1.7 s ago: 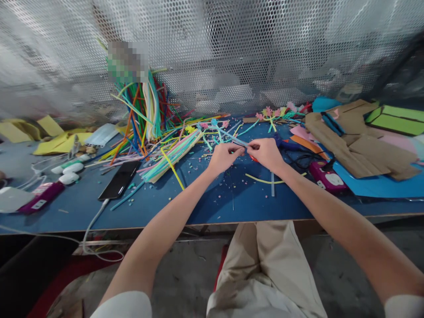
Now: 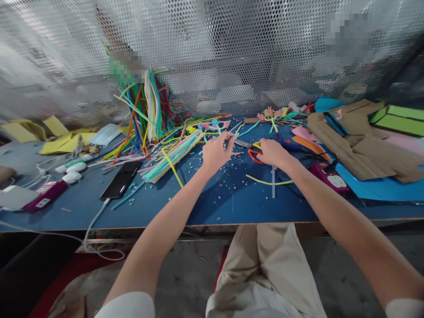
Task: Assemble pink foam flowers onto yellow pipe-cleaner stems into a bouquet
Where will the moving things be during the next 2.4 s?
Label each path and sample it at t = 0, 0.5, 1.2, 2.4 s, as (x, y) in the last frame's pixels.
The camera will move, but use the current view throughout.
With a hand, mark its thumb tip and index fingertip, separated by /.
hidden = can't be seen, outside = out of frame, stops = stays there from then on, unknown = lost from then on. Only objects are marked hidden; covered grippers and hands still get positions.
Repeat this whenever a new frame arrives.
light blue pipe cleaner: (233, 138) (217, 132) (228, 136) (230, 137)
red-handled scissors: (252, 150) (254, 139) (246, 149) (245, 150)
left hand: (234, 140)/(234, 138) (216, 127)/(220, 130) (227, 135)/(232, 137) (228, 135)/(232, 137)
right hand: (260, 154)/(260, 147) (246, 146)/(258, 149) (238, 156)/(250, 155) (244, 159)/(249, 159)

